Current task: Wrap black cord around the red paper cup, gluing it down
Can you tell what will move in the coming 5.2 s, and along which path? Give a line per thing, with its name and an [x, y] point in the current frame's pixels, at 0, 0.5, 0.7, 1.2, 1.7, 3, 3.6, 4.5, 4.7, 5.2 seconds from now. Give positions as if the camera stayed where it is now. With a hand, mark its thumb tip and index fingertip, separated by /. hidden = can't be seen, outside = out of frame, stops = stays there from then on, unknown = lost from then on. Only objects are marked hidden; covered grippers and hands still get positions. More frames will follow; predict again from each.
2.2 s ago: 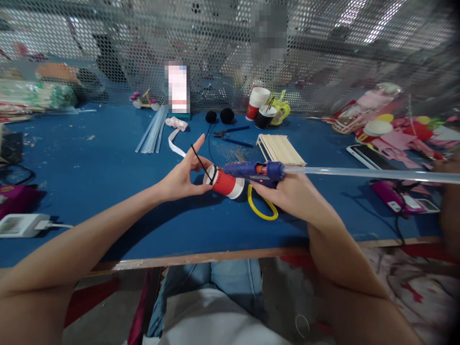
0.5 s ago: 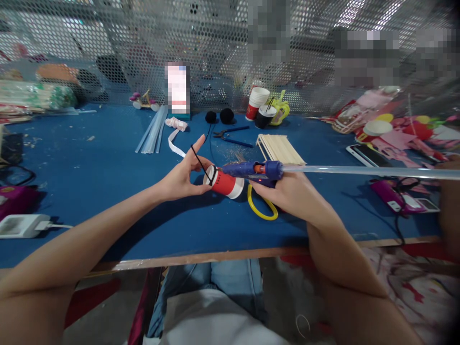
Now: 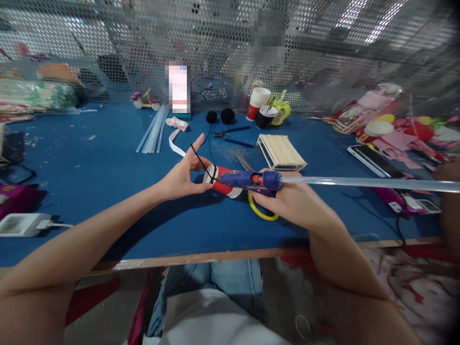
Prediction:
red paper cup: [224, 185] [224, 184] [223, 185] [223, 184] [226, 181] [227, 182] [226, 193] [232, 192] [232, 193] [228, 195]
blue hot glue gun: [257, 180] [259, 175] [257, 179] [255, 184] [272, 163] [277, 143] [285, 150] stops
black cord: [202, 163] [202, 163] [202, 163] [202, 163] [202, 162] [202, 162] [201, 161] [224, 159] stops
left hand: [211, 188]/[206, 136] [211, 189]/[209, 136] [211, 188]/[207, 136] [211, 188]/[207, 137] [211, 188]/[207, 136] [212, 187]/[206, 134] [215, 191]/[208, 135] [216, 198]/[215, 141] [215, 199]/[215, 141] [212, 201]/[220, 150]
right hand: [253, 189]/[258, 192] [256, 185]/[256, 188] [253, 187]/[259, 191] [252, 190]/[258, 193] [258, 177]/[261, 177] [274, 144]/[281, 145] [205, 170]/[206, 176] [222, 166]/[228, 170] stops

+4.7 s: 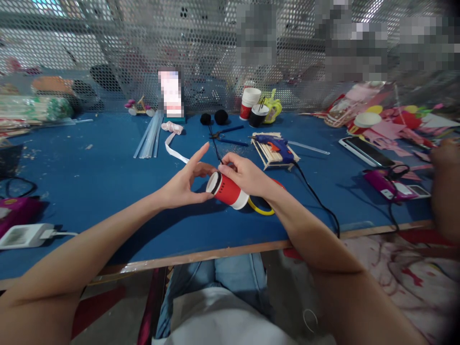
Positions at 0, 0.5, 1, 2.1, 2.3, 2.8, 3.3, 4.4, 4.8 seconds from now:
red paper cup: [229, 191] [226, 193] [223, 198] [221, 197] [219, 196] [218, 197] [227, 192] [225, 185] [222, 184]
blue hot glue gun: [277, 147] [277, 147] [277, 147] [277, 147] [277, 147] [277, 147] [277, 147] [278, 138] [267, 137]
black cord: [219, 159] [218, 161] [214, 162] [212, 163] [212, 164] [210, 164] [214, 160] [211, 169] [208, 167]
left hand: [213, 198]/[209, 143] [211, 200]/[215, 151] [218, 201]/[214, 159] [214, 197]/[216, 154] [213, 191]/[214, 156] [212, 190]/[212, 158] [215, 195]/[215, 150] [211, 190]/[217, 159] [209, 187]/[212, 156]
right hand: [218, 166]/[224, 170] [218, 169]/[223, 172] [215, 176]/[218, 178] [215, 176]/[216, 178] [214, 177]/[215, 179] [214, 177]/[215, 180] [213, 164]/[216, 167] [279, 148]/[286, 140] [258, 153]/[261, 158]

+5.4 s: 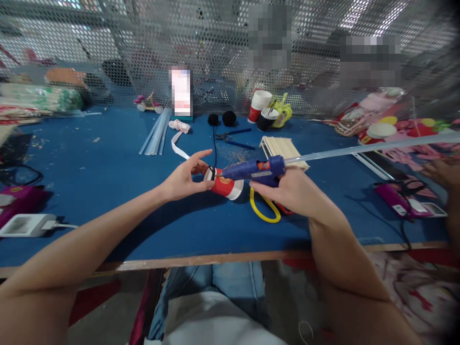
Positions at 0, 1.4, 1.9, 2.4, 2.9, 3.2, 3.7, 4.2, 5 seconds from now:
blue hot glue gun: [259, 170] [259, 173] [260, 169] [259, 168] [258, 175] [257, 177] [258, 166] [257, 167] [295, 133]
right hand: [252, 183]/[271, 192] [253, 185]/[267, 198] [254, 180]/[271, 195] [252, 179]/[274, 196] [254, 187]/[268, 200] [254, 187]/[264, 199] [251, 177]/[267, 191] [249, 178]/[272, 193] [285, 142]/[292, 151]

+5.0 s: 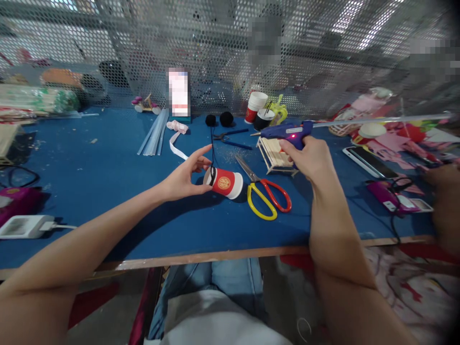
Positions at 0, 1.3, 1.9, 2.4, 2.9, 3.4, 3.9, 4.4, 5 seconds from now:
red paper cup: [224, 182] [227, 187] [224, 185] [228, 188] [231, 193] [230, 193] [229, 193] stops
blue hot glue gun: [289, 133] [283, 151] stops
black cord: [213, 165] [214, 165] [210, 166] [223, 155] [224, 156] [219, 155] stops
left hand: [211, 189]/[213, 146] [214, 193]/[213, 143] [214, 191]/[214, 140] [216, 193]/[215, 148] [217, 197]/[220, 151] [215, 198]/[221, 153] [213, 199]/[222, 159] [214, 185]/[212, 182] [214, 191]/[213, 189]
right hand: [280, 142]/[287, 150] [214, 158]/[218, 164] [214, 161]/[214, 165] [226, 160]/[223, 155] [224, 165]/[222, 164] [221, 168]/[220, 170] stops

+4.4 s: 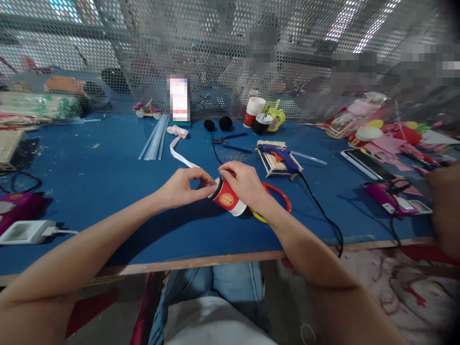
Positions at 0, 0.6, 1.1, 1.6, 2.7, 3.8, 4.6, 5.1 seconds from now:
red paper cup: [228, 198] [228, 199] [226, 200] [227, 201] [225, 200] [224, 200] [223, 198] [236, 213]
black cord: [218, 160] [219, 159] [218, 162] [220, 161] [219, 161] [218, 162] [219, 164] [214, 179]
left hand: [214, 189]/[213, 186] [214, 195]/[213, 193] [218, 185]/[214, 183] [215, 194]/[212, 195] [205, 179]/[208, 180] [226, 209]/[218, 186] [219, 197]/[214, 178] [224, 216]/[231, 192]
right hand: [222, 170]/[217, 173] [222, 172]/[218, 175] [220, 172]/[216, 176] [221, 172]/[217, 176] [219, 173]/[215, 176] [219, 174]/[215, 177] [217, 174]/[213, 175] [208, 162]/[203, 160]

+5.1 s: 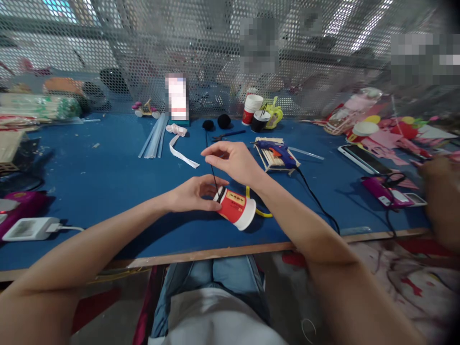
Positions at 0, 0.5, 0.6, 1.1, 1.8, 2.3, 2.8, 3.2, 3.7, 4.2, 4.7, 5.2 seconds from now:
red paper cup: [235, 207] [238, 204] [235, 196] [228, 188] [226, 186] [221, 183] stops
blue hot glue gun: [277, 150] [277, 150] [277, 150] [275, 148] [260, 151] [250, 169] [246, 175] [249, 171] [250, 174] [252, 170] [251, 175] [251, 175]
black cord: [213, 174] [207, 178] [203, 173] [203, 172] [202, 170] stops
left hand: [223, 209]/[230, 187] [221, 206]/[223, 149] [220, 200]/[214, 143] [217, 192]/[209, 144] [213, 192]/[207, 144] [212, 184]/[200, 142] [212, 185]/[200, 142] [211, 187]/[202, 142] stops
right hand: [207, 158]/[202, 156] [213, 158]/[208, 155] [226, 145]/[223, 144] [277, 158]/[278, 159] [251, 166]/[255, 170] [240, 180]/[239, 178] [243, 184]/[242, 185] [244, 183]/[242, 184] [245, 186]/[243, 186] [245, 180]/[246, 182] [248, 184]/[247, 187] [248, 185]/[246, 188]

